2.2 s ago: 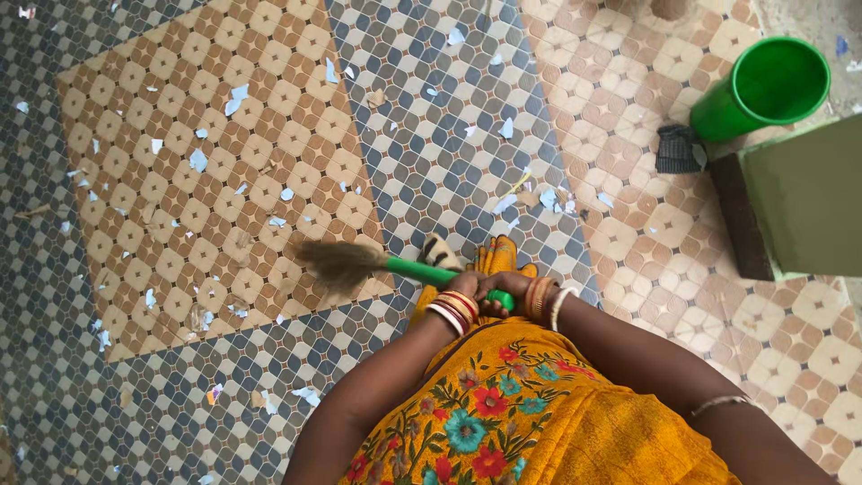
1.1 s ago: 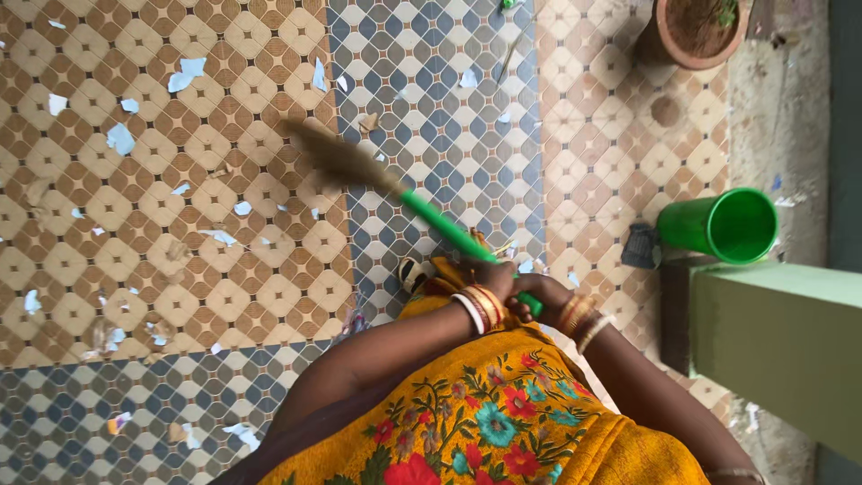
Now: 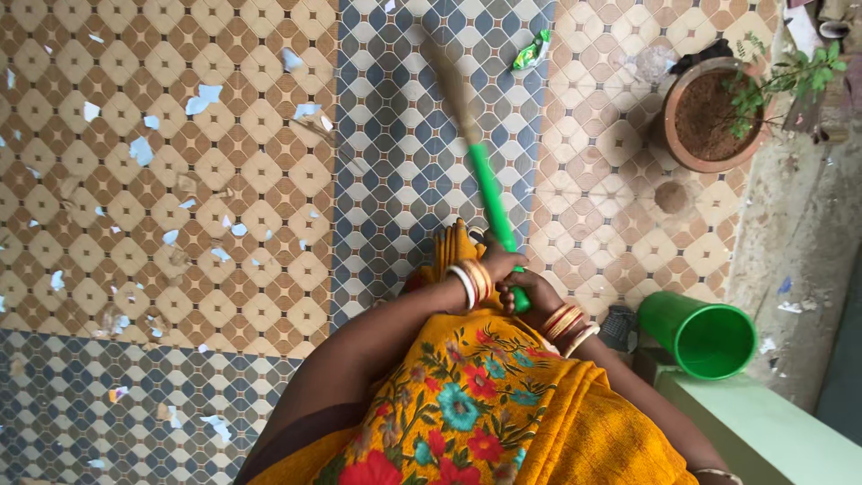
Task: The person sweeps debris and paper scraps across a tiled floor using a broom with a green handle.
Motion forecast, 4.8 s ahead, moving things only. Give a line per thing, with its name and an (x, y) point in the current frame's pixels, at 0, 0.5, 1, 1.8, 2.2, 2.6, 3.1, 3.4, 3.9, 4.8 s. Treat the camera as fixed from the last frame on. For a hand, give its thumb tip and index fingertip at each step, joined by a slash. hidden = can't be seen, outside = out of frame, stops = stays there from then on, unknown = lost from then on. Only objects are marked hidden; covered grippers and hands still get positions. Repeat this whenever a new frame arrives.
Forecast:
grass broom with green handle: (478, 155) (439, 193) (350, 70) (215, 145) outside (215, 6) outside outside outside outside
left hand: (523, 256)/(512, 255) (478, 233)/(475, 243) (452, 125)/(426, 130) (310, 81)/(325, 92) outside outside outside outside outside outside
right hand: (501, 280)/(500, 286) (455, 251)/(459, 254) (433, 156)/(443, 160) (296, 77)/(300, 77) outside outside outside outside outside outside

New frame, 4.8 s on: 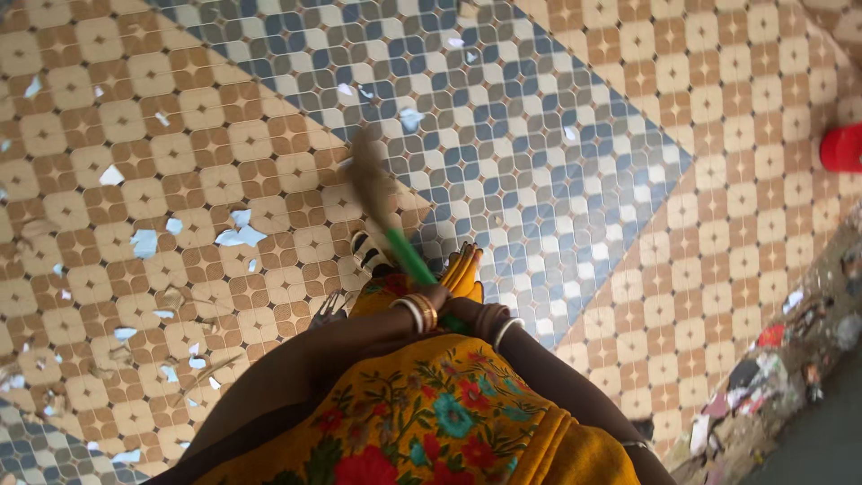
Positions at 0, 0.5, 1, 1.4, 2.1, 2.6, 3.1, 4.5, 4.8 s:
grass broom with green handle: (393, 232) (362, 139) (311, 155) (222, 100) (319, 16) (322, 19) (362, 20) outside outside
left hand: (450, 294)/(449, 292) (442, 213)/(441, 222) (381, 172)/(387, 180) (372, 140)/(362, 136) (382, 23)/(385, 38) (386, 3)/(392, 27) (367, 17)/(375, 20) (158, 81)/(156, 85) (122, 172)/(118, 176)
right hand: (442, 318)/(438, 316) (419, 243)/(419, 244) (375, 187)/(376, 196) (353, 123)/(349, 128) (361, 9)/(364, 21) outside/(361, 15) (409, 55)/(411, 66) outside outside

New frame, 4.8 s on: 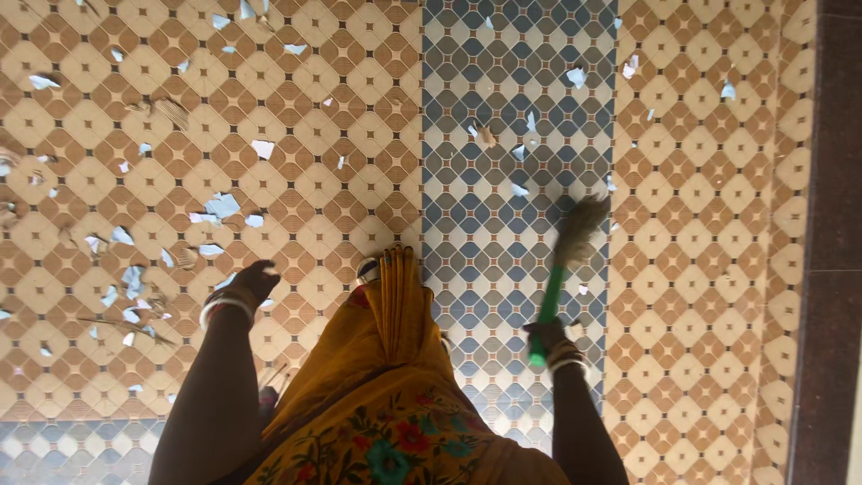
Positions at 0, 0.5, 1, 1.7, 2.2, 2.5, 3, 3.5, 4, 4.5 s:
grass broom with green handle: (558, 269) (433, 196) (545, 182) (637, 70) (497, 83) outside outside outside outside outside
left hand: (282, 276)/(275, 262) (324, 226)/(322, 211) (329, 201)/(319, 188) (496, 52)/(494, 39) (335, 150)/(315, 135) (381, 84)/(368, 73) outside outside outside outside
right hand: (517, 321)/(533, 317) (462, 295)/(463, 272) (522, 249)/(532, 239) (623, 176)/(639, 150) (532, 159)/(530, 137) (606, 74)/(607, 58) (531, 43)/(538, 35) outside outside outside

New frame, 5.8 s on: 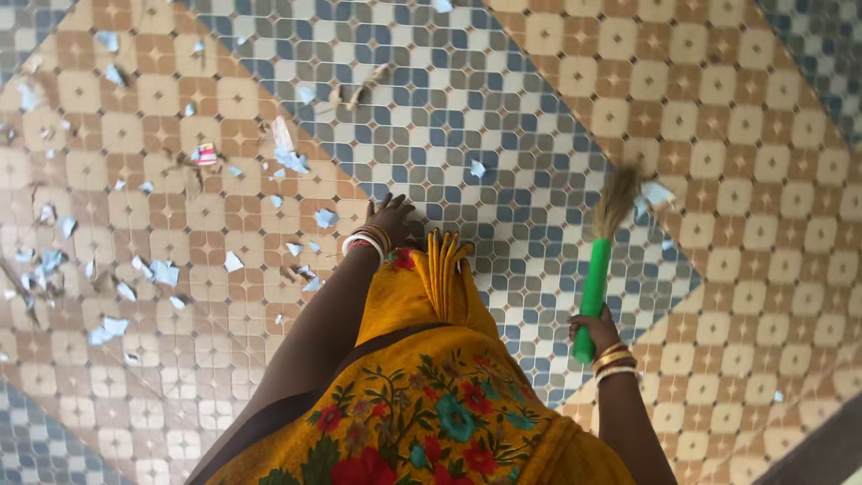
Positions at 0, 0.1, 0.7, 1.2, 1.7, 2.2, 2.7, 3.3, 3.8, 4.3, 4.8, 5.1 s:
grass broom with green handle: (601, 248) (577, 227) (419, 78) (560, 67) outside outside outside outside outside outside outside outside
left hand: (409, 229)/(411, 209) (383, 222)/(383, 204) (339, 184)/(335, 168) (361, 147)/(354, 133) (459, 15)/outside (406, 46)/(396, 36) outside (315, 29)/(302, 30) outside (252, 26)/(241, 51) outside outside
right hand: (567, 316)/(585, 298) (548, 284)/(554, 280) (480, 186)/(481, 155) (541, 135)/(546, 138) (567, 53)/(561, 30) (639, 8)/outside outside/(516, 9) outside outside outside outside outside

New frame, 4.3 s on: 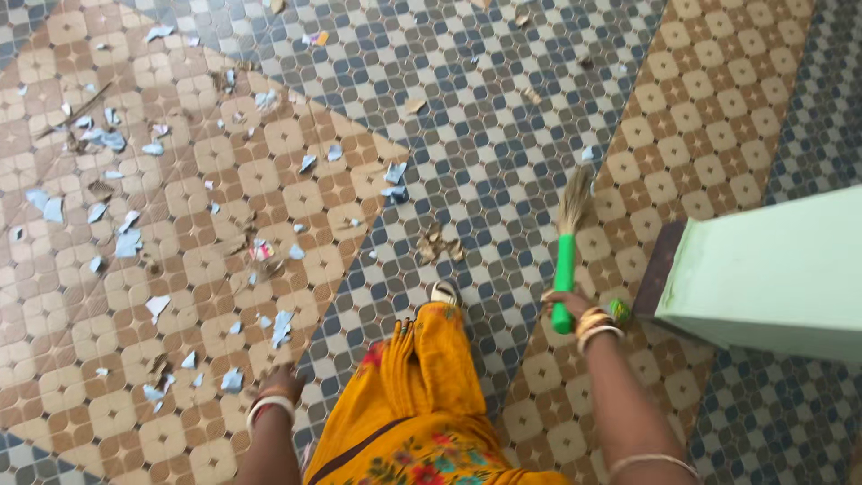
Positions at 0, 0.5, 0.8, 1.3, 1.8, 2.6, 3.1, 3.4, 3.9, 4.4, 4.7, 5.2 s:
grass broom with green handle: (566, 242) (389, 284) (450, 158) (433, 179) (289, 185) (172, 299) (124, 133) (117, 209) (28, 70) (80, 78) outside outside
left hand: (311, 372)/(294, 358) (385, 259)/(372, 239) (381, 247)/(367, 232) (345, 318)/(324, 312) (365, 168)/(340, 192) (243, 235)/(252, 242) (208, 130)/(204, 150) (174, 165)/(190, 169) (157, 61)/(130, 95) (115, 153)/(117, 155) (75, 201)/(75, 214) outside
right hand: (542, 293)/(541, 293) (464, 320)/(449, 311) (542, 226)/(529, 203) (479, 222)/(471, 209) (380, 196)/(367, 180) (219, 223)/(220, 232) (195, 154)/(194, 142) (161, 156)/(161, 169) (113, 40)/(116, 47) (154, 70)/(150, 65) (49, 47)/(66, 57) (25, 4)/outside

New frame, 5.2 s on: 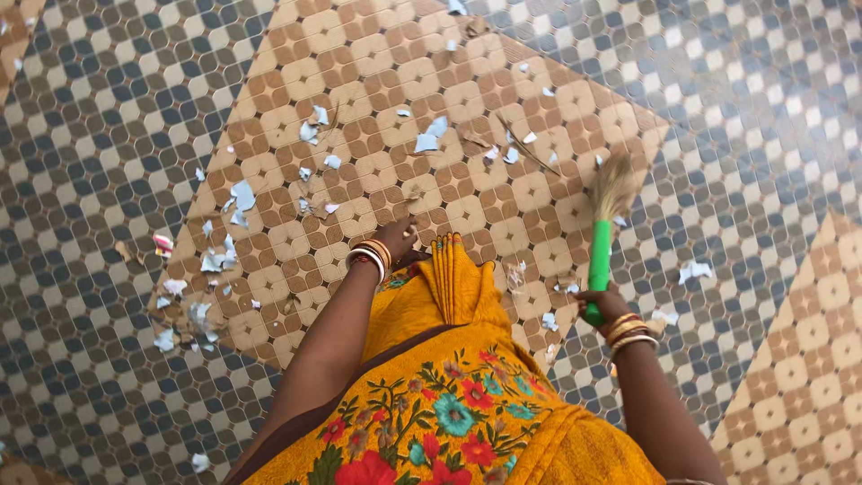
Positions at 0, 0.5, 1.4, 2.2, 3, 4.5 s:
grass broom with green handle: (602, 229) (358, 151) (415, 115) (356, 52) outside (135, 129)
left hand: (416, 236)/(413, 226) (320, 237)/(314, 228) (288, 254)/(281, 252) (314, 110)/(306, 109) (302, 122)/(289, 119) (159, 141)/(173, 177)
right hand: (573, 293)/(586, 273) (446, 235)/(439, 203) (436, 168)/(441, 169) (432, 56)/(415, 50) (414, 26)/(409, 10) (192, 77)/(176, 87)

